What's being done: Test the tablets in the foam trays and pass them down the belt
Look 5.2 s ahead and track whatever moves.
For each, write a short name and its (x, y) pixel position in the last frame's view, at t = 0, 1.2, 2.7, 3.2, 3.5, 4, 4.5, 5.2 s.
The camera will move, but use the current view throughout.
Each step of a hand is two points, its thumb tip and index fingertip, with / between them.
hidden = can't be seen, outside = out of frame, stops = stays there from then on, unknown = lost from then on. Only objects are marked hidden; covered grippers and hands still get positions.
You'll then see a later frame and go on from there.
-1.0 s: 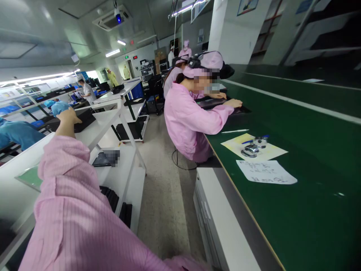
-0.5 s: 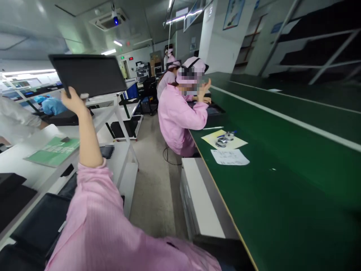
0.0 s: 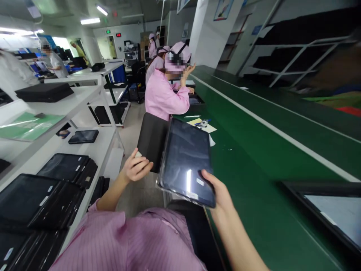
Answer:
plastic-wrapped tablet: (187, 161) (163, 169) (59, 161) (61, 162) hidden hidden hidden hidden
black foam tray with one tablet: (336, 217) (336, 217) (336, 217) (336, 217) (336, 217) hidden hidden outside
left hand: (148, 165)/(148, 166) (156, 171)/(153, 161) (79, 151)/(73, 147) unknown
right hand: (200, 170)/(199, 170) (173, 173)/(184, 153) (179, 169)/(183, 160) (185, 177)/(182, 167) (287, 225)/(281, 216) outside outside outside

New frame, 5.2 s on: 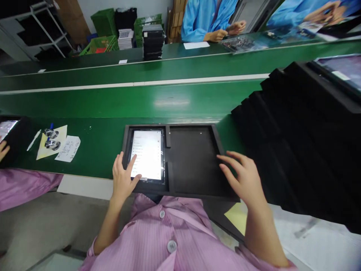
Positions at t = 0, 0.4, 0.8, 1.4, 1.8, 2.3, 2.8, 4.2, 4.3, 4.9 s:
left hand: (141, 171)/(134, 155) (133, 167)/(128, 156) (131, 167)/(123, 152) (135, 164)/(130, 151) (132, 163)/(125, 147) (162, 146)/(156, 145) (156, 141)/(151, 143) (151, 135)/(147, 134) (149, 133)/(148, 134) (150, 135)/(144, 132)
right hand: (220, 164)/(215, 156) (218, 157)/(222, 140) (218, 159)/(223, 141) (217, 158)/(227, 143) (217, 158)/(227, 143) (206, 126)/(212, 114) (206, 128)/(210, 115) (206, 127)/(208, 116) stops

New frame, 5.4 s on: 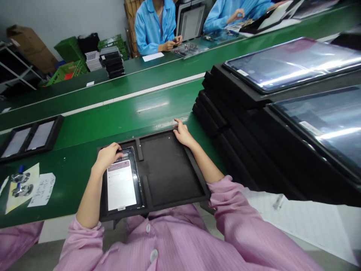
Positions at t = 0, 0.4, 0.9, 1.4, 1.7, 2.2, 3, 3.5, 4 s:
left hand: (121, 153)/(121, 150) (130, 153)/(127, 148) (126, 147)/(127, 149) (127, 174)/(128, 147) (131, 171)/(131, 148) (131, 155)/(136, 156) (116, 152)/(120, 150) (110, 147)/(112, 155) (105, 146)/(107, 153)

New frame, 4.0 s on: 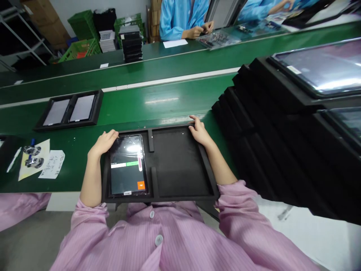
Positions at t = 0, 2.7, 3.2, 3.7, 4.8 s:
black foam tray with one tablet: (157, 163) (185, 142) outside outside outside
stack of black foam trays with tablets: (299, 135) (299, 135) (299, 135) (299, 135) outside
right hand: (189, 127)/(188, 117) outside/(308, 202) unknown

